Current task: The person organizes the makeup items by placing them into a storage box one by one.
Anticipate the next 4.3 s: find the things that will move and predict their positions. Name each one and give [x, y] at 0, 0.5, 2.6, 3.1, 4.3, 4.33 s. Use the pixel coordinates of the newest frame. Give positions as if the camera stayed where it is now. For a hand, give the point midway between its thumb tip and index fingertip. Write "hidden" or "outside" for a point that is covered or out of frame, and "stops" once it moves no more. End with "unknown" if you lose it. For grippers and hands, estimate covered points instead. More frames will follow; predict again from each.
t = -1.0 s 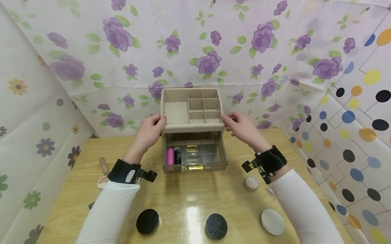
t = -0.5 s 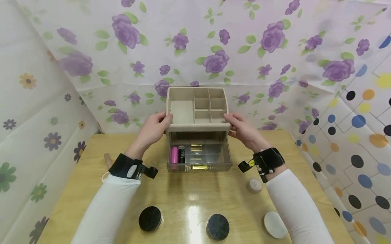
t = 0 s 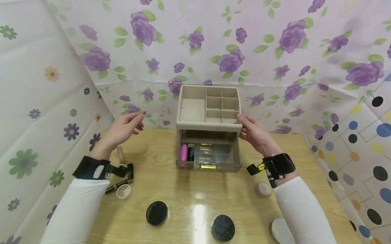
beige makeup tube: [121, 155] [121, 155] [117, 145] [146, 139] [203, 143] [203, 143]
left hand: [144, 114] [116, 143] [119, 141] [149, 129] [207, 142] [207, 143]

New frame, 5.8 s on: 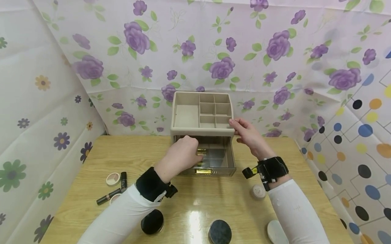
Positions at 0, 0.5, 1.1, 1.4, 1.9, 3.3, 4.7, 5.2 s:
left hand: [196, 157] [197, 156] [197, 154] [198, 150] [166, 143] [111, 194] [113, 195] [110, 193]

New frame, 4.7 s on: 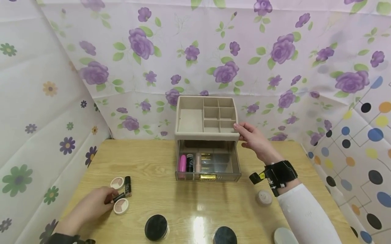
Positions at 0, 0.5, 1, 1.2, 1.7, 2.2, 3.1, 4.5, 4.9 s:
slim black concealer stick with beige band: [115, 199] [111, 198] [127, 184] [137, 176] [156, 157] [182, 146] [209, 152] hidden hidden
left hand: [117, 199] [114, 197] [133, 178] [142, 171] [161, 154] [183, 144] [210, 148] [204, 161] [204, 162]

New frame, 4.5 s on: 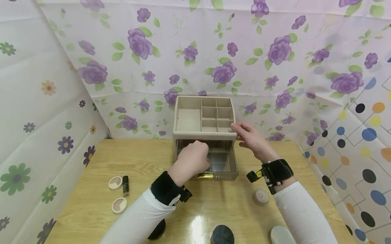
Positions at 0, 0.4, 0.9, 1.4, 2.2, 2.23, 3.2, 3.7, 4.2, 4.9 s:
left hand: [202, 161] [202, 161] [204, 161] [205, 158] [204, 148] [203, 148] [156, 141] [134, 156] [126, 176] [129, 183]

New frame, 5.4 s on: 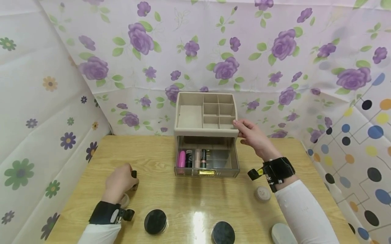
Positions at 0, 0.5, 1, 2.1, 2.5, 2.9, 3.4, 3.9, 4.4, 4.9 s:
thick makeup stick with glossy black cap: [134, 178] [136, 175] [135, 174] [135, 170] [136, 167] [139, 162] [148, 153] [152, 150] [161, 152] [182, 150]
left hand: [134, 176] [136, 173] [136, 171] [139, 167] [140, 163] [143, 157] [151, 148] [155, 144] [164, 144] [185, 143]

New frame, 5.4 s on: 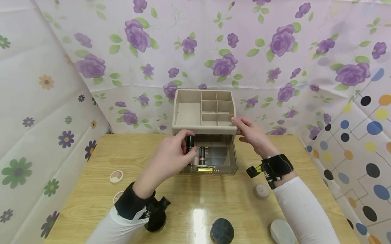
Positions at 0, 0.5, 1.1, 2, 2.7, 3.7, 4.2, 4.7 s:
thick makeup stick with glossy black cap: [190, 146] [205, 147] [210, 149] hidden hidden hidden [206, 157] [206, 157]
left hand: [193, 141] [208, 143] [212, 148] [210, 156] [210, 157] [213, 148] [213, 178] [207, 178]

